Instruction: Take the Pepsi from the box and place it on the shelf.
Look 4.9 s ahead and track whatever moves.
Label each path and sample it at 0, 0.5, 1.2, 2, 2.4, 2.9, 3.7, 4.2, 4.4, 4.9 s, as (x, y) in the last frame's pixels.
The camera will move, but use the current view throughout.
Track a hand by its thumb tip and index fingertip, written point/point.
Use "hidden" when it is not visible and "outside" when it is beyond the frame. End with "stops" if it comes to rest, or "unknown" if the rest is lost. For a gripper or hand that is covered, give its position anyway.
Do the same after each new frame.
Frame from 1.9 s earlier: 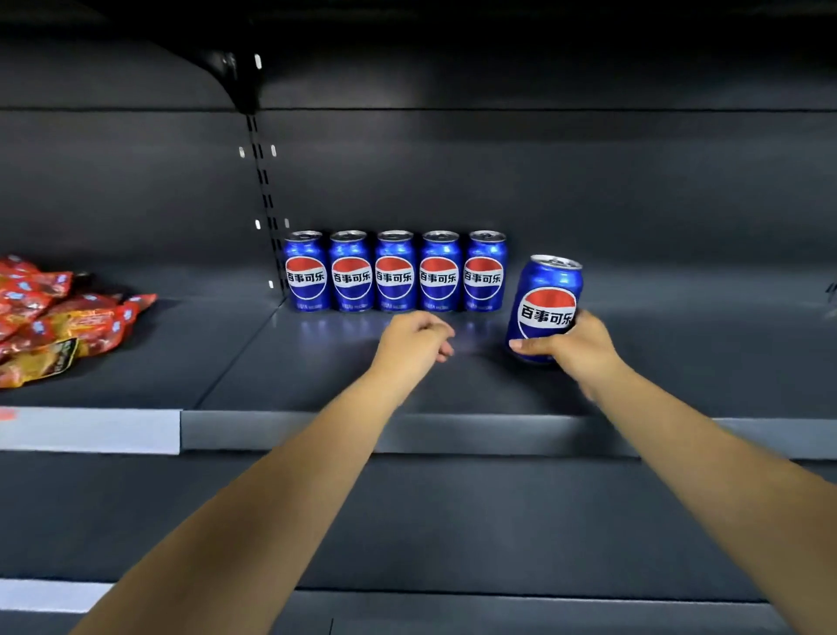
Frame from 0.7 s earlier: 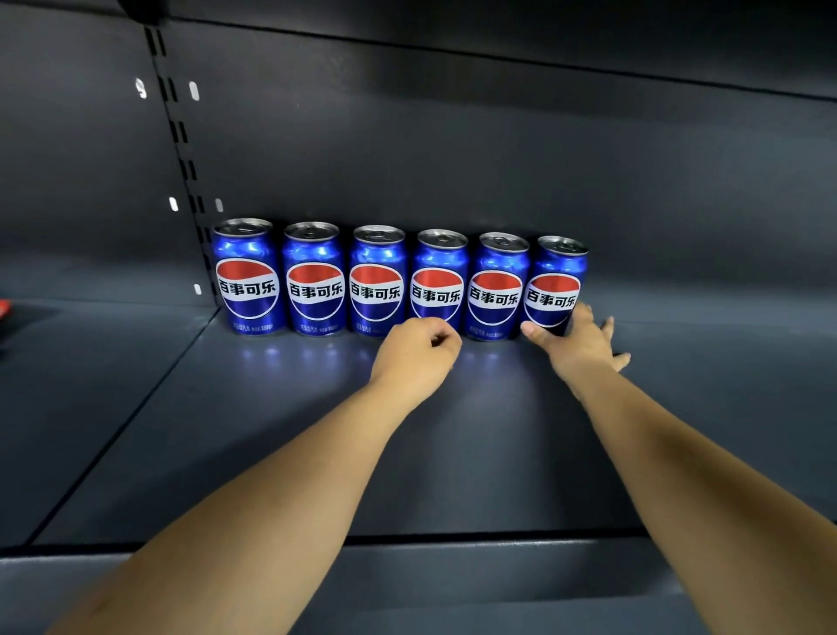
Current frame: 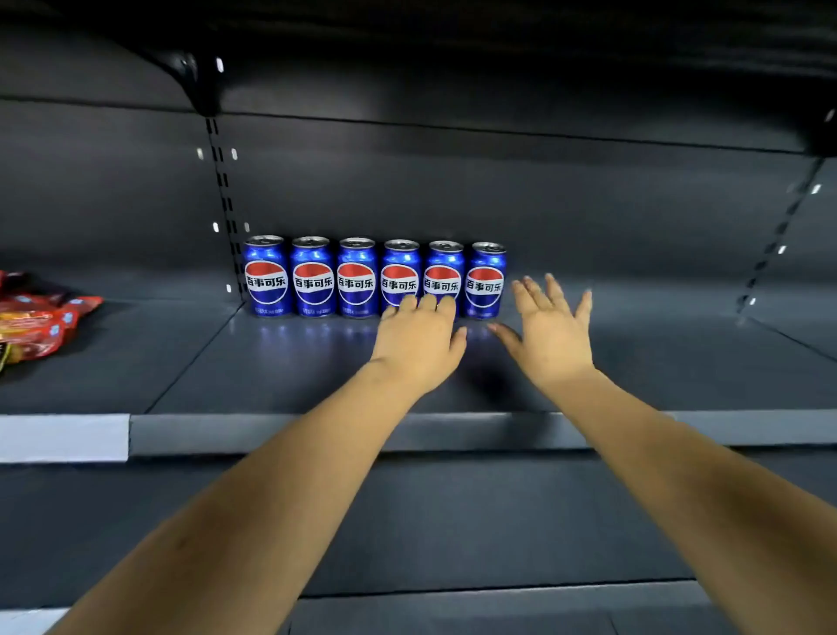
left hand: (462, 325)/(445, 298) (596, 436)/(548, 356) outside/(557, 573) outside outside outside outside unknown
right hand: (490, 314)/(518, 270) (595, 436)/(610, 369) outside/(623, 573) outside outside outside outside unknown

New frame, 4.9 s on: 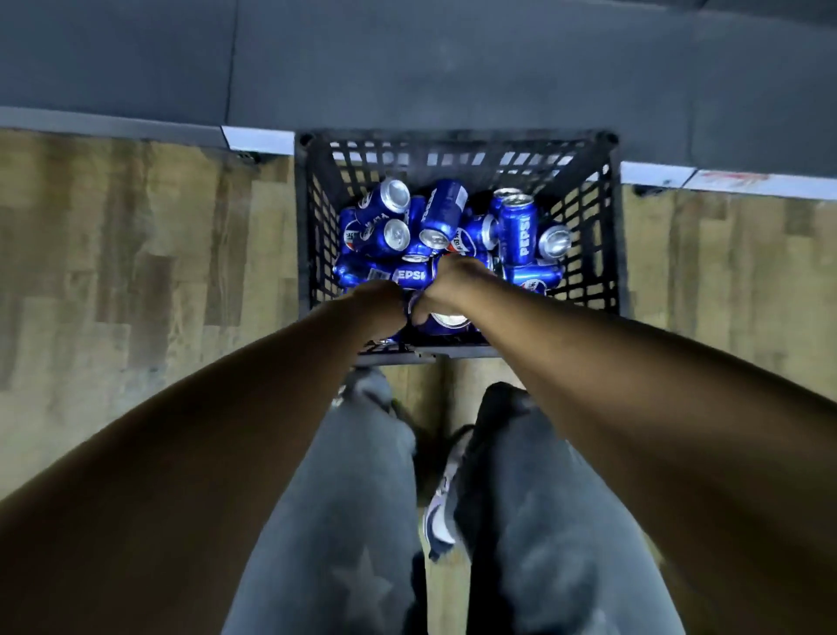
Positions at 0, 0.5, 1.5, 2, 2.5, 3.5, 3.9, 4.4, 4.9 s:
blue Pepsi can: (442, 316) (450, 184) hidden hidden hidden hidden hidden hidden hidden
left hand: (397, 305)/(392, 307) (345, 233)/(354, 166) unknown
right hand: (405, 320)/(435, 291) (352, 145)/(410, 123) unknown

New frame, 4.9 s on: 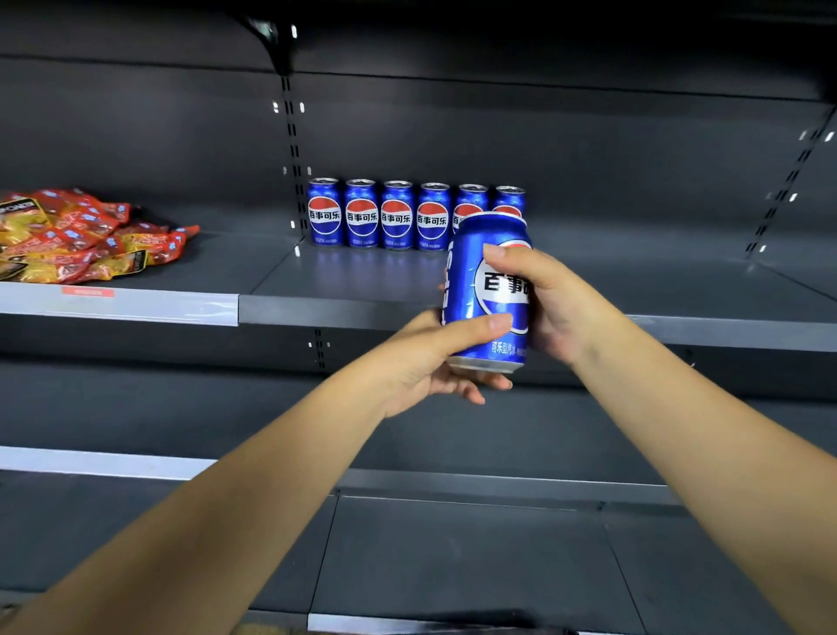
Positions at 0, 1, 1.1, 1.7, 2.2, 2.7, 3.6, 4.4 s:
blue Pepsi can: (488, 292) (531, 278) (547, 266) (550, 255) (551, 234) (543, 224) stops
left hand: (526, 339)/(511, 322) (505, 332)/(477, 298) (466, 295)/(458, 296) (457, 276)/(454, 286) (452, 274)/(455, 280) (453, 274)/(453, 281) (450, 273)/(448, 283) (456, 268)/(450, 261)
right hand: (478, 256)/(453, 256) (499, 312)/(524, 286) (516, 297)/(544, 274) (524, 282)/(552, 268) (528, 259)/(567, 245) (523, 249)/(554, 244) (530, 251)/(572, 239) (529, 274)/(550, 252)

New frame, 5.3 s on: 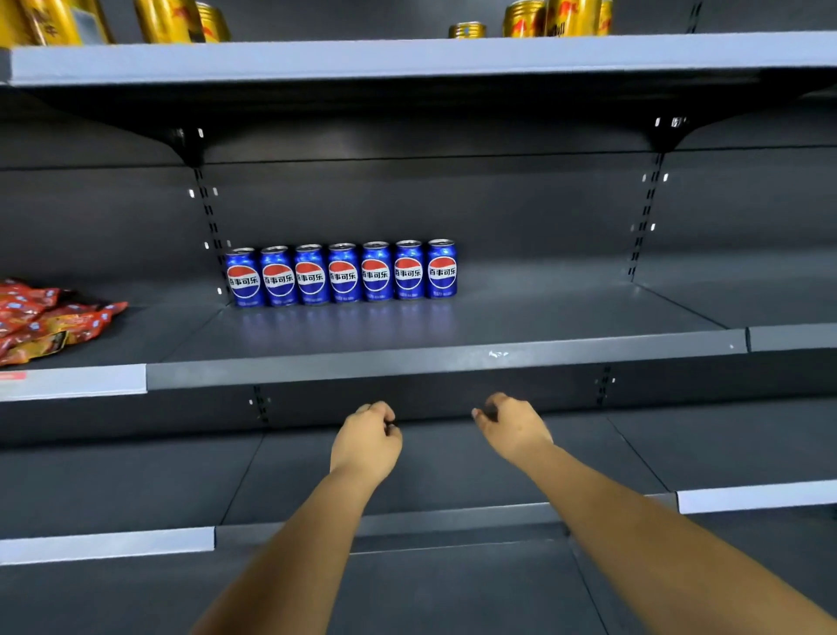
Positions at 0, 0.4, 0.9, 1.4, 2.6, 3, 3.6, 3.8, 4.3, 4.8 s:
left hand: (386, 420)/(392, 412) (356, 479)/(364, 470) outside outside outside outside outside outside outside outside
right hand: (474, 407)/(488, 404) (458, 475)/(477, 484) outside outside outside unknown

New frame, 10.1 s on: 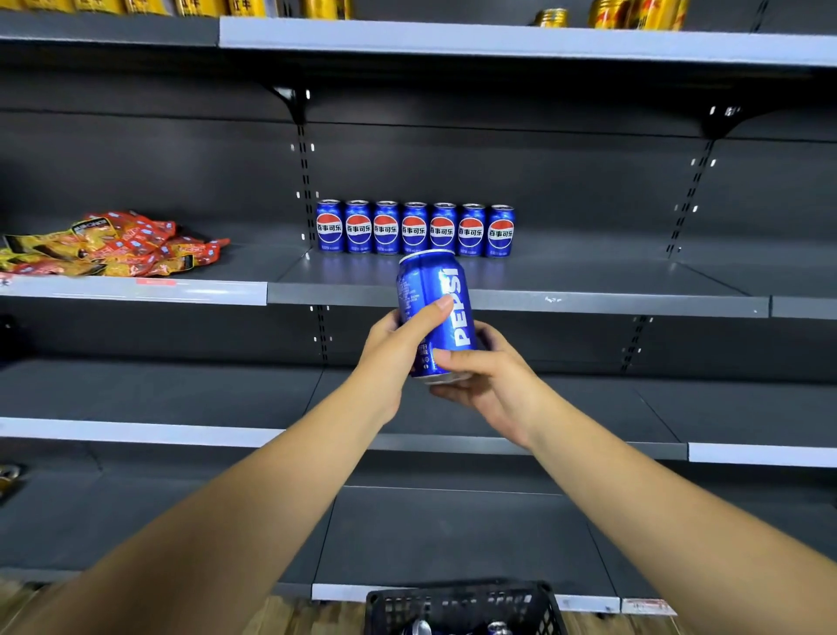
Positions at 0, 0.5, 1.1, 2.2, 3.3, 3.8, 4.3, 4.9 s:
blue Pepsi can: (437, 316) (436, 330) (431, 333) (436, 336) (540, 262) (555, 256) (549, 250) (533, 236)
left hand: (451, 303)/(448, 307) (452, 310)/(443, 318) (447, 313)/(440, 313) (435, 310)/(441, 317) (461, 269)/(458, 275) (503, 270)/(499, 282) (495, 275)/(491, 278) (500, 271)/(494, 275)
right hand: (431, 363)/(435, 326) (433, 363)/(445, 336) (420, 365)/(426, 345) (423, 376)/(421, 353) (515, 279)/(544, 273) (537, 270)/(563, 260) (528, 266)/(556, 258) (519, 259)/(550, 252)

